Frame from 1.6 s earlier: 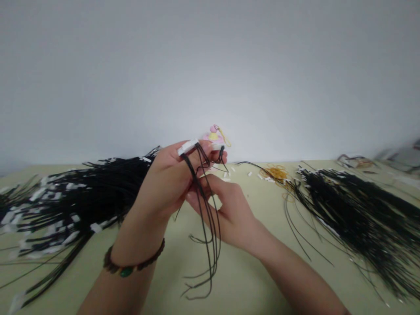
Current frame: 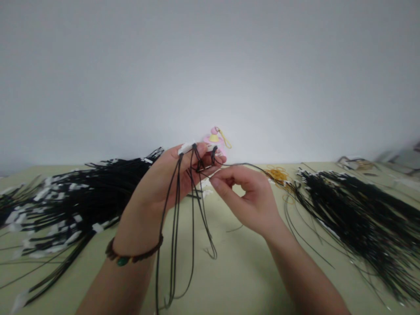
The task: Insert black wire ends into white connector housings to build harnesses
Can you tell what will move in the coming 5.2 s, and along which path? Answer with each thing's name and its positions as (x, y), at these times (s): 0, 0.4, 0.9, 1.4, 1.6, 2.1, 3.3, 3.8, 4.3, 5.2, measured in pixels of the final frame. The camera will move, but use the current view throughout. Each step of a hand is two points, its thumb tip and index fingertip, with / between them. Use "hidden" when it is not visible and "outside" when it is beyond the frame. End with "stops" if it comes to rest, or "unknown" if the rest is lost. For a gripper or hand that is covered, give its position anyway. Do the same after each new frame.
black wire harness with white connectors: (196, 167) (202, 168) (198, 166) (194, 159) (195, 159) (195, 161) (207, 168) (209, 170) (209, 170) (214, 174)
left hand: (208, 144)/(214, 154) (218, 150)/(216, 160) (213, 147)/(213, 153) (202, 140)/(202, 145) (203, 143)/(204, 149) (199, 147)/(204, 151) (210, 155)/(213, 157) (213, 156)/(215, 158) (213, 157)/(214, 160) (221, 162)/(221, 168)
right hand: (215, 180)/(210, 185) (203, 186)/(202, 195) (215, 182)/(215, 186) (365, 147)/(354, 141) (403, 129)/(407, 125) (245, 171)/(243, 185) (226, 180)/(231, 195) (227, 180)/(232, 195) (226, 179)/(231, 190) (229, 170)/(225, 181)

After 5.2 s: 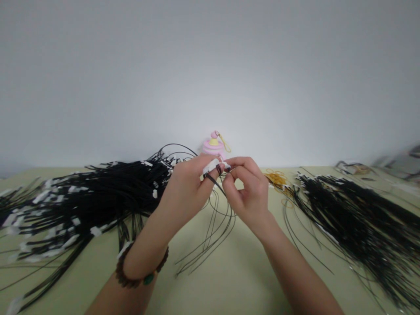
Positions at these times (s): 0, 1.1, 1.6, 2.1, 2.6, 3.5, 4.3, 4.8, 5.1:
black wire harness with white connectors: (215, 178) (186, 163) (193, 170) (195, 171) (204, 168) (209, 174) (194, 163) (214, 176) (214, 176)
left hand: (222, 166)/(222, 172) (194, 139)/(196, 142) unknown
right hand: (230, 175)/(226, 185) (223, 173)/(217, 172) (230, 168)/(223, 161) (216, 178)/(211, 183) (219, 177)/(215, 176) (231, 176)/(227, 175) (308, 150)/(308, 157) (230, 179)/(237, 196) (232, 175)/(237, 192)

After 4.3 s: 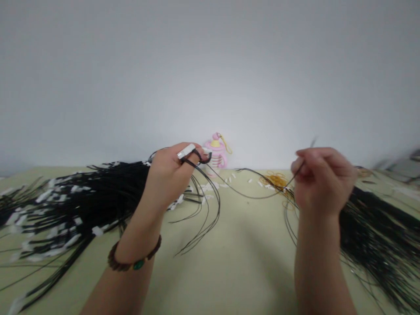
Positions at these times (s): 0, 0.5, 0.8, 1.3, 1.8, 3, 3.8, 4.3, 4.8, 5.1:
black wire harness with white connectors: (196, 164) (216, 176) (216, 176) (217, 177) (217, 178) (179, 156) (181, 159) (185, 161) (184, 161) (180, 160)
left hand: (201, 151)/(208, 155) (220, 165)/(225, 170) (221, 165)/(226, 171) (223, 166)/(226, 172) (224, 167)/(226, 173) (183, 134)/(188, 140) (181, 136)/(189, 141) (197, 146)/(202, 149) (201, 142)/(199, 146) (183, 138)/(192, 139)
right hand: (308, 152)/(308, 159) (232, 180)/(238, 196) (234, 176)/(238, 193) (234, 177)/(237, 192) (233, 177)/(235, 193) (216, 185)/(212, 192) (216, 177)/(210, 186) (237, 162)/(230, 167) (224, 169)/(220, 176) (221, 173)/(218, 178)

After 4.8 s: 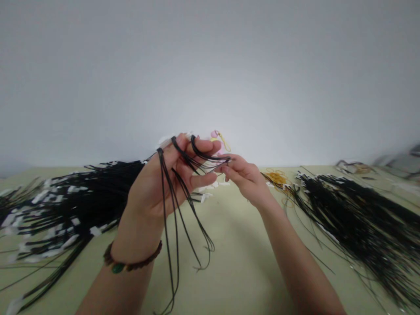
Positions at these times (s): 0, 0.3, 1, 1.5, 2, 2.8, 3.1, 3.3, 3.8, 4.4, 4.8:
black wire harness with white connectors: (180, 160) (176, 159) (194, 162) (211, 171) (209, 170) (210, 172) (210, 172) (209, 172) (207, 170) (210, 172) (213, 173)
left hand: (196, 140)/(194, 144) (179, 136)/(187, 137) (203, 144)/(203, 151) (217, 156)/(217, 163) (215, 154)/(214, 161) (218, 155)/(215, 162) (218, 154)/(216, 162) (219, 154)/(217, 161) (217, 153)/(215, 161) (217, 156)/(217, 161) (219, 157)/(220, 162)
right hand: (222, 168)/(218, 175) (218, 172)/(216, 176) (219, 179)/(220, 187) (219, 181)/(221, 187) (214, 184)/(220, 195) (208, 197)/(214, 209) (207, 201)/(213, 207) (206, 203)/(209, 207) (214, 193)/(213, 199) (217, 196)/(215, 194) (219, 196)/(218, 195)

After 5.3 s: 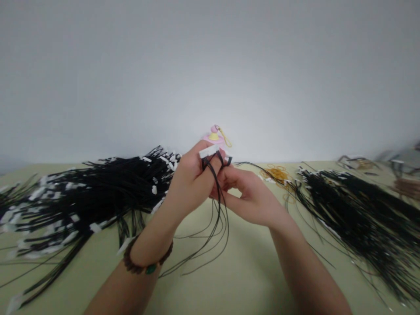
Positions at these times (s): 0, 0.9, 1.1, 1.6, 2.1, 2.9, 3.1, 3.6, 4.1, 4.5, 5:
black wire harness with white connectors: (217, 171) (187, 155) (181, 151) (176, 150) (189, 156) (191, 156) (192, 157) (206, 162) stops
left hand: (224, 155)/(224, 159) (201, 137)/(199, 144) (194, 133)/(192, 140) (193, 133)/(188, 140) (202, 136)/(199, 144) (202, 140)/(199, 146) (204, 140)/(201, 148) (218, 147)/(213, 154) stops
right hand: (219, 195)/(218, 197) (278, 185)/(268, 191) (304, 155)/(288, 149) (321, 129)/(312, 127) (258, 152)/(254, 140) (247, 157)/(247, 160) (245, 158)/(243, 163) (241, 161)/(241, 168) (241, 161)/(241, 165) (235, 163)/(233, 168) (229, 164)/(235, 176)

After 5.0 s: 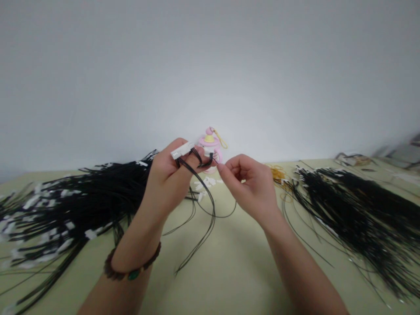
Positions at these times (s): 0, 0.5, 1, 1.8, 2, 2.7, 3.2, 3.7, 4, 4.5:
black wire harness with white connectors: (193, 164) (191, 163) (211, 173) (210, 177) (208, 177) (218, 180) (202, 171) (199, 170) (194, 169) (199, 172)
right hand: (218, 166)/(225, 178) (230, 161)/(229, 170) (229, 159)/(228, 164) (244, 153)/(243, 161) (245, 152)/(244, 160) (237, 154)/(238, 165) (234, 163)/(233, 171) (232, 167)/(231, 179) (225, 184)/(229, 201) (222, 183)/(227, 197)

